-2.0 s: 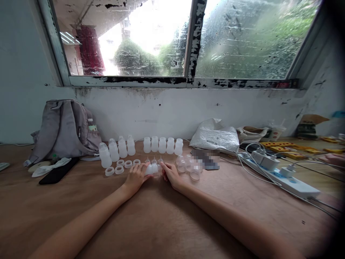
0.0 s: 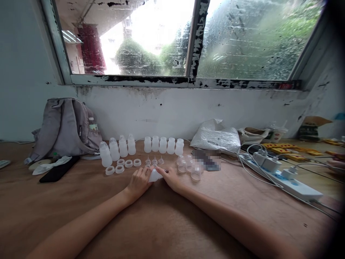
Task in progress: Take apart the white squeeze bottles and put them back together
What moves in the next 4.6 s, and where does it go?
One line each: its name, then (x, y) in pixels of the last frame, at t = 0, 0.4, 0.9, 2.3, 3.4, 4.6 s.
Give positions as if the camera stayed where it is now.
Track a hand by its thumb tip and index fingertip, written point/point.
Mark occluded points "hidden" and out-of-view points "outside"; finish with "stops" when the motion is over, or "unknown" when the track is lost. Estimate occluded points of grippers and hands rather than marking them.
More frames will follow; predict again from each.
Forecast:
white squeeze bottle: (154, 176) (151, 173) (151, 173) (154, 179) (148, 174) (139, 145)
white screw collar with nozzle: hidden (159, 169) (159, 170) (163, 176) (148, 161) hidden
clear bottle cap: (181, 161) (178, 158) (174, 159) (167, 175) (148, 156) hidden
left hand: (154, 180)/(154, 169) (153, 177)/(152, 166) (153, 178)/(153, 167) (158, 183)/(156, 170) (148, 164)/(145, 151) (140, 134)/(140, 133)
right hand: (158, 168)/(160, 178) (173, 160)/(174, 161) (179, 158)/(177, 157) (169, 170)/(172, 175) (163, 161)/(160, 162) (161, 166)/(160, 169)

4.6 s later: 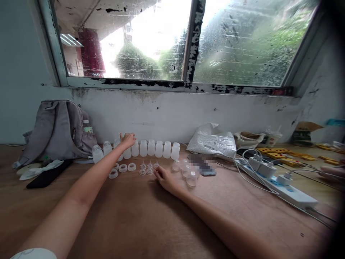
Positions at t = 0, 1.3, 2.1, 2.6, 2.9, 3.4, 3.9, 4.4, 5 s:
white screw collar ring: hidden hidden (125, 177) (142, 170) (146, 177) (147, 181) (147, 178) (152, 176) (152, 177)
clear nozzle tip: (149, 170) (149, 170) (150, 172) (147, 179) (147, 178) (147, 177) (147, 176) hidden hidden
left hand: (135, 138)/(135, 136) (138, 138)/(139, 136) (125, 184)/(128, 174) (145, 173)/(144, 169) (153, 180)/(151, 173) (154, 185)/(150, 178) (148, 171)/(147, 175) (152, 178)/(154, 173) (150, 180)/(152, 177)
right hand: (156, 171)/(155, 175) (156, 172)/(155, 176) (150, 179)/(147, 171) (151, 184)/(147, 185) (158, 171)/(154, 175) (157, 171)/(155, 177) (154, 182)/(149, 174) (156, 175)/(157, 175) (156, 176)/(157, 176)

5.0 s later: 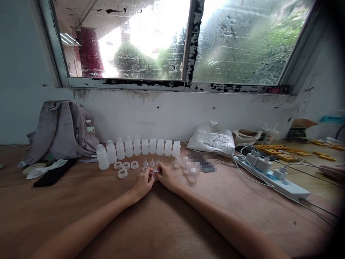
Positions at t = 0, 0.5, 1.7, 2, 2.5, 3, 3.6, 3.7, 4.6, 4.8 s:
white squeeze bottle: (145, 147) (145, 147) (145, 147) (145, 147) (146, 147) (142, 162) (145, 176) stops
white screw collar ring: (155, 173) (155, 172) (149, 174) (151, 170) (155, 163) (159, 161) (158, 162) (160, 162) (159, 170) (159, 171)
clear nozzle tip: hidden hidden (152, 174) (155, 171) (159, 166) (162, 163) (162, 164) (164, 164) (163, 170) (163, 170)
left hand: (153, 176)/(155, 173) (154, 174)/(156, 169) (148, 167)/(150, 172) (151, 162)/(152, 169) (148, 142)/(148, 141) (140, 156)/(143, 153) (147, 176)/(145, 165) (150, 182)/(148, 169) stops
right hand: (159, 173)/(159, 172) (156, 173)/(156, 171) (153, 173)/(154, 179) (156, 169)/(157, 175) (159, 165)/(159, 169) (163, 163)/(162, 166) (164, 163)/(164, 165) (166, 163)/(166, 165) unknown

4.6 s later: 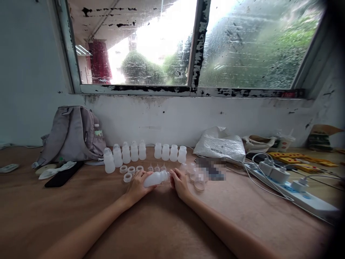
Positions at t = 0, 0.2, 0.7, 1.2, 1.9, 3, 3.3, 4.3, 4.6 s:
white squeeze bottle: (153, 179) (152, 180) (153, 181) (155, 183) (154, 186) (156, 186) (157, 180) (158, 187) (158, 188)
clear nozzle tip: (169, 176) (169, 176) (168, 178) (170, 179) hidden (168, 167) (171, 166) (171, 171) (172, 173)
clear bottle cap: hidden hidden hidden hidden (184, 169) (184, 169) (184, 169) (183, 166) (176, 170)
left hand: (155, 185)/(154, 173) (155, 186)/(154, 174) (154, 187)/(154, 174) (156, 190)/(156, 177) (156, 192)/(154, 181) (160, 184)/(161, 188) (162, 187)/(158, 186) (161, 189)/(161, 190) (162, 190)/(161, 190)

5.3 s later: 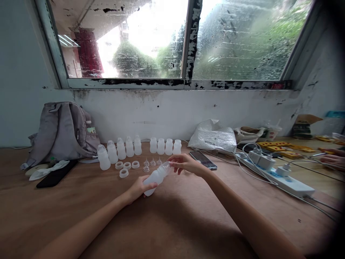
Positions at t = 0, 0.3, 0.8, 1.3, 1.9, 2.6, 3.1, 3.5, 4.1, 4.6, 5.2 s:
white squeeze bottle: (154, 181) (153, 183) (153, 182) (144, 151) (145, 146) stops
white screw collar ring: (162, 171) (162, 173) (159, 170) (146, 141) (145, 140) stops
clear bottle cap: (167, 167) (165, 169) (161, 166) (148, 137) (144, 135) stops
white screw collar ring: (124, 173) (124, 173) (124, 173) (124, 173) (127, 172) (130, 171) (134, 175) (142, 170) (147, 176) (147, 175) (150, 178)
clear nozzle tip: (146, 168) (146, 168) (146, 168) (146, 168) (146, 168) (146, 168) (148, 173) (149, 174) hidden hidden (150, 176)
left hand: (157, 183)/(158, 183) (157, 184)/(157, 183) (157, 180)/(157, 180) (143, 165)/(138, 158) (132, 167)/(132, 165) (134, 171)/(135, 169) (139, 176)/(138, 170) (148, 173)/(147, 167) (154, 182)/(151, 174) (153, 177)/(151, 172) (148, 170)/(149, 173)
right hand: (171, 164)/(168, 163) (169, 165)/(166, 165) (163, 161)/(162, 162) (147, 137)/(146, 134) (145, 137)/(144, 133) (149, 161)/(148, 160) (147, 176)/(148, 173) (152, 176)/(148, 171) (157, 169)/(153, 168) (157, 169)/(153, 169) (154, 177)/(152, 174)

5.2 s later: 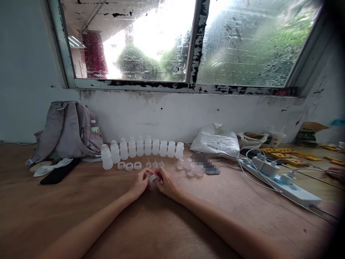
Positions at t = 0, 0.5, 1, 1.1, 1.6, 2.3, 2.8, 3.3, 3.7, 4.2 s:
white screw collar ring: (153, 179) (156, 175) (157, 176) (157, 176) (157, 175) (156, 176) (149, 170) stops
clear nozzle tip: (153, 177) hidden hidden hidden hidden (154, 175) (146, 170) stops
white squeeze bottle: (156, 147) (156, 147) (156, 147) (156, 147) (156, 147) (156, 147) (156, 147) (154, 147) (161, 163) (165, 173)
left hand: (151, 171)/(152, 174) (154, 180)/(156, 176) (153, 181)/(156, 178) (153, 181)/(156, 178) (154, 181)/(156, 179) (155, 175)/(155, 173) (147, 166)/(148, 169) (145, 165)/(145, 167) (145, 165)/(145, 167) (148, 167)/(147, 168)
right hand: (157, 178)/(155, 175) (159, 177)/(159, 174) (159, 177)/(159, 173) (159, 177)/(158, 173) (159, 177)/(158, 174) (156, 176)/(155, 174) (158, 158)/(156, 151) (156, 146)/(155, 144) (164, 156)/(164, 155) (160, 171)/(163, 166)

